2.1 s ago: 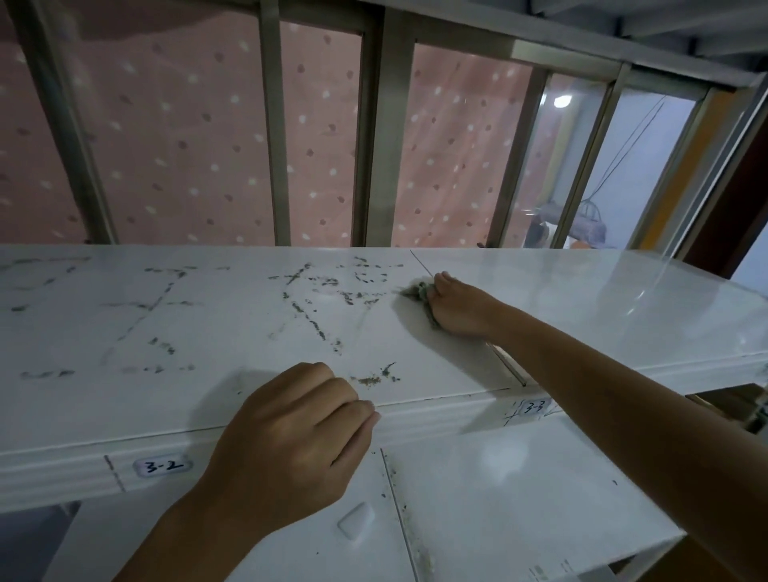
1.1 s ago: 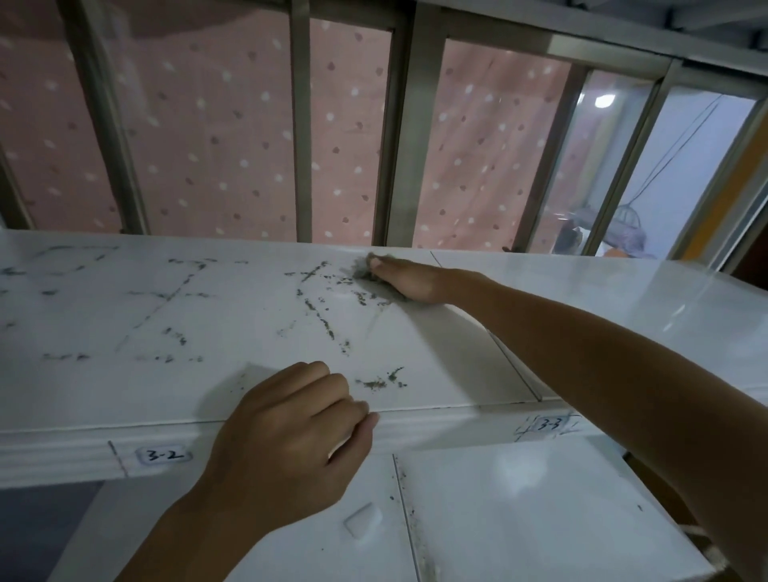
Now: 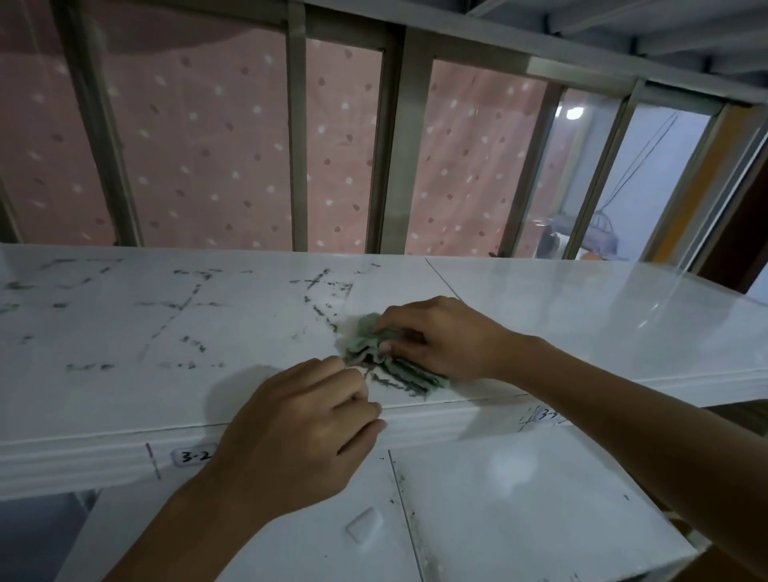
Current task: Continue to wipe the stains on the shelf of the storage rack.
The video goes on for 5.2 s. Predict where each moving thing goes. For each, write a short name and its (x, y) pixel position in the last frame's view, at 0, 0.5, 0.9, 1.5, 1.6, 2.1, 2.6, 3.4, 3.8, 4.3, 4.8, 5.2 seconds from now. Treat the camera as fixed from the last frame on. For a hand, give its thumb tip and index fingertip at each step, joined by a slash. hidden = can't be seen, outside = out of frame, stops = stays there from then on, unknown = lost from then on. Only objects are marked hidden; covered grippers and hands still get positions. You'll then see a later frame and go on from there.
green rag: (384, 359) (411, 277) (327, 274) (306, 359) (307, 356) (337, 282) (276, 361) (309, 387) (334, 393) (382, 436) (436, 388) (448, 370)
left hand: (381, 405)/(364, 416) (377, 402)/(353, 416) (369, 406)/(357, 414) (303, 415)/(288, 433) (298, 416)/(283, 426) (287, 411)/(276, 419) (283, 412)/(270, 417) (278, 414)/(267, 425) (291, 412)/(279, 426) (295, 415)/(283, 431) (235, 432)/(227, 452) (165, 423)/(157, 443)
right hand: (381, 342)/(374, 327) (418, 260)/(428, 259) (327, 262)/(329, 263) (309, 343)/(303, 340) (310, 336)/(307, 334) (334, 265)/(336, 263) (269, 359)/(269, 355) (302, 375)/(306, 380) (339, 387)/(331, 385) (388, 416)/(383, 411) (426, 343)/(427, 341) (464, 346)/(466, 343)

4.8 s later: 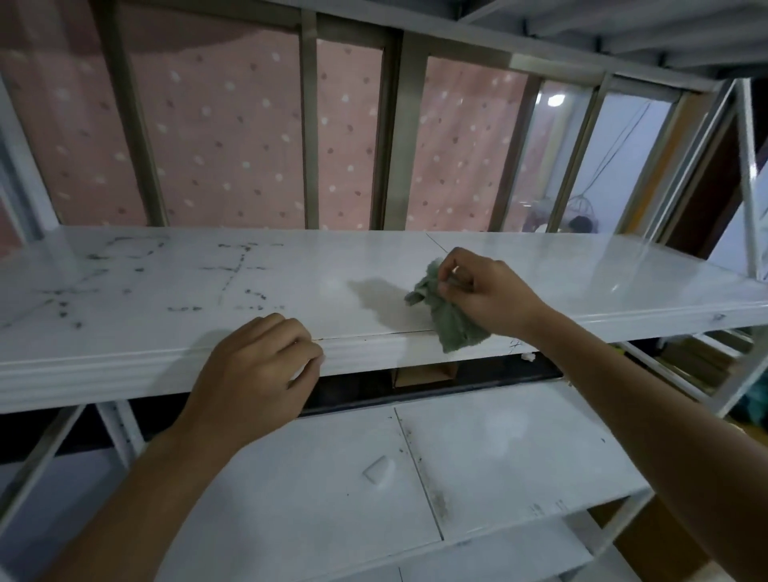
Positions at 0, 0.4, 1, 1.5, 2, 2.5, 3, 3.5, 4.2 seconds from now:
green rag: (449, 314) (454, 310) (346, 312) (128, 331) (274, 315) (277, 272) (157, 320) (310, 292) (246, 244)
left hand: (310, 343)/(304, 359) (261, 337)/(253, 353) (143, 349)/(132, 356) (48, 356)/(40, 370) (59, 349)/(36, 372) (56, 343)/(38, 378) (53, 343)/(34, 382) (57, 346)/(33, 385) (59, 348)/(32, 388)
right hand: (441, 282)/(441, 280) (466, 290)/(468, 289) (359, 291)/(368, 295) (141, 314)/(153, 302) (288, 298)/(298, 295) (271, 258)/(289, 250) (158, 301)/(171, 299) (319, 277)/(328, 275) (243, 230)/(256, 230)

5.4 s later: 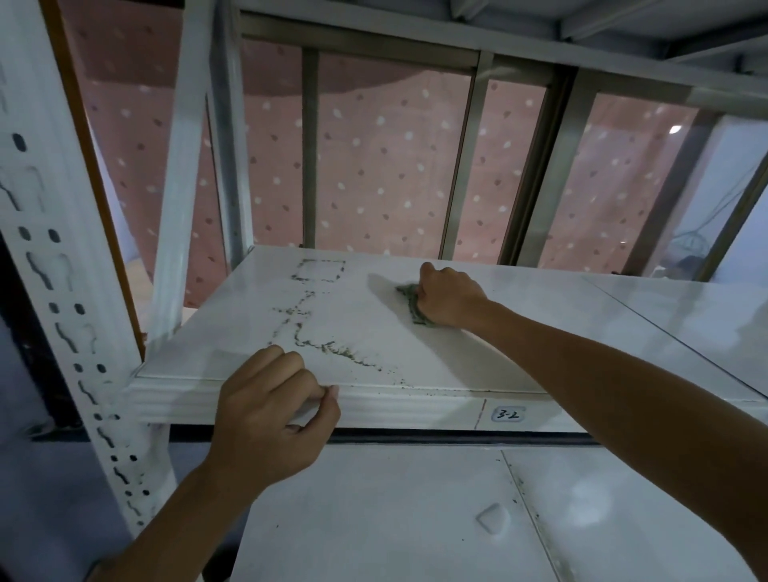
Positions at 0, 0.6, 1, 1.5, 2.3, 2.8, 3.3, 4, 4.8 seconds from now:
green rag: (413, 304) (348, 263) (304, 267) (267, 312) (293, 311) (319, 349) (479, 328) (637, 358) (362, 350)
left hand: (324, 369)/(304, 403) (327, 370)/(305, 405) (327, 367)/(305, 404) (327, 370)/(304, 405) (244, 381)/(231, 378) (245, 378)/(226, 380) (247, 370)/(231, 382) (249, 374)/(236, 386) (208, 385)/(230, 376)
right hand: (422, 287)/(429, 285) (348, 251)/(357, 247) (310, 258)/(308, 261) (278, 304)/(280, 307) (295, 297)/(300, 302) (329, 340)/(332, 340) (474, 312)/(478, 314) (655, 345)/(652, 343) (371, 337)/(384, 328)

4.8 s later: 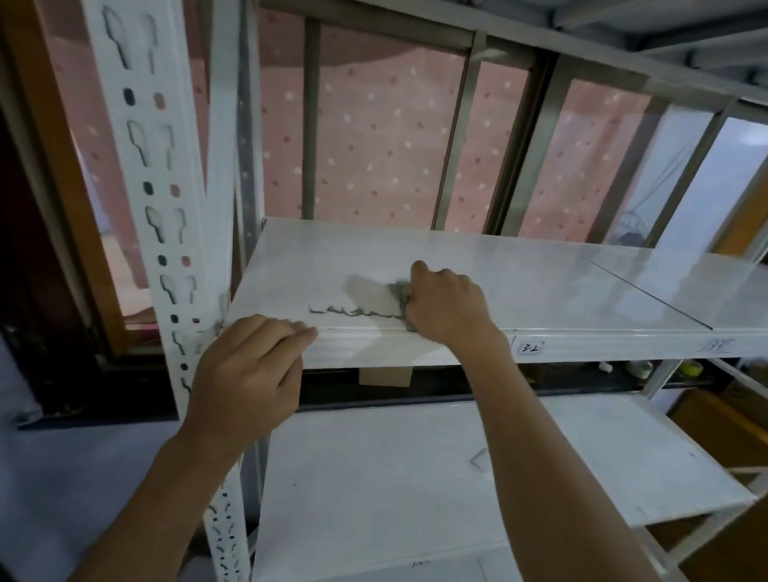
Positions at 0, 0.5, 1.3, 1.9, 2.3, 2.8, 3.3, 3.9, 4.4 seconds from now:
green rag: (404, 302) (273, 333) (399, 305) (584, 302) (609, 294) (455, 297) (324, 343) (551, 315) (653, 314)
left hand: (288, 332)/(304, 325) (207, 348)/(240, 354) (326, 339)/(324, 335) (518, 331)/(503, 340) (519, 322)/(505, 340) (387, 328)/(370, 346) (283, 317)/(287, 300) (492, 316)/(482, 327) (541, 323)/(528, 326)
right hand: (414, 291)/(422, 283) (271, 311)/(276, 308) (402, 285)/(405, 284) (601, 283)/(603, 287) (620, 283)/(626, 283) (462, 282)/(465, 281) (316, 307)/(317, 301) (559, 292)/(562, 292) (658, 299)/(663, 303)

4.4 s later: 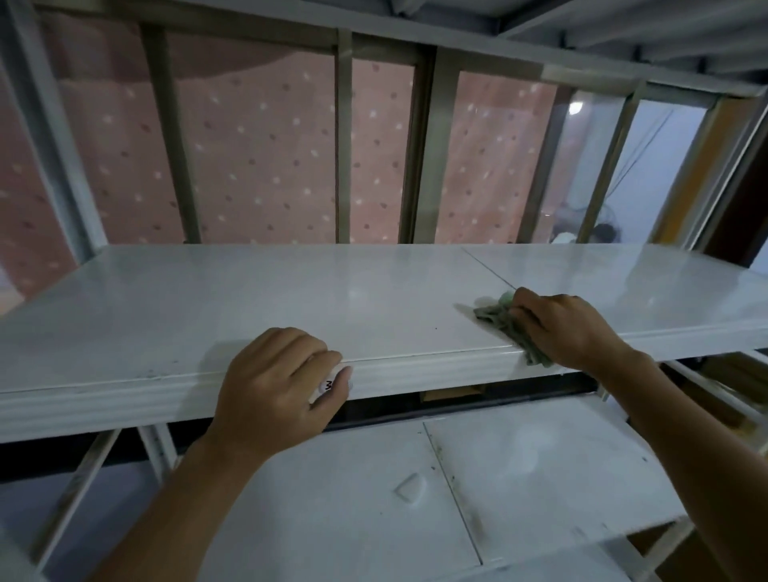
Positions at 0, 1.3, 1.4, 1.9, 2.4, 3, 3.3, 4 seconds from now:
green rag: (510, 325) (121, 360) (61, 366) outside (33, 390) (417, 312) (475, 291) (373, 250)
left hand: (337, 354)/(327, 359) (70, 431)/(71, 428) (25, 442)/(25, 438) outside outside (315, 335)/(302, 349) (324, 334)/(316, 351) (276, 333)/(261, 356)
right hand: (512, 309)/(521, 312) (146, 340)/(144, 321) (82, 347)/(82, 328) outside (73, 367)/(44, 346) (418, 285)/(433, 284) (481, 270)/(495, 270) (366, 235)/(379, 233)

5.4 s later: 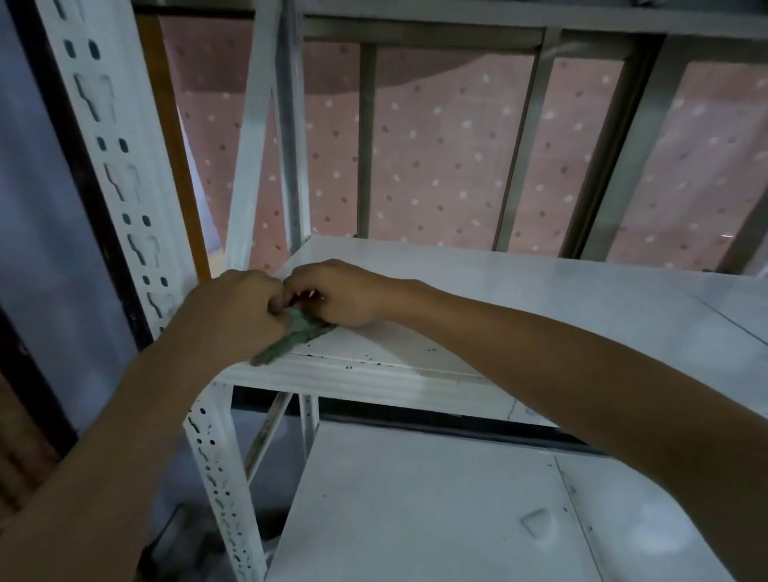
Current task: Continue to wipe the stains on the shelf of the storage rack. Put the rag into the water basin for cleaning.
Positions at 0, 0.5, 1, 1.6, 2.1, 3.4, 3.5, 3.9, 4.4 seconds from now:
green rag: (296, 332) (337, 363) (476, 380) (708, 415) outside outside outside outside outside
left hand: (283, 312)/(272, 323) (326, 347)/(322, 358) (460, 377)/(455, 368) (661, 422)/(685, 409) outside outside outside outside outside
right hand: (312, 304)/(286, 307) (360, 326)/(322, 331) (490, 349)/(456, 345) (740, 391)/(689, 378) outside outside outside outside outside

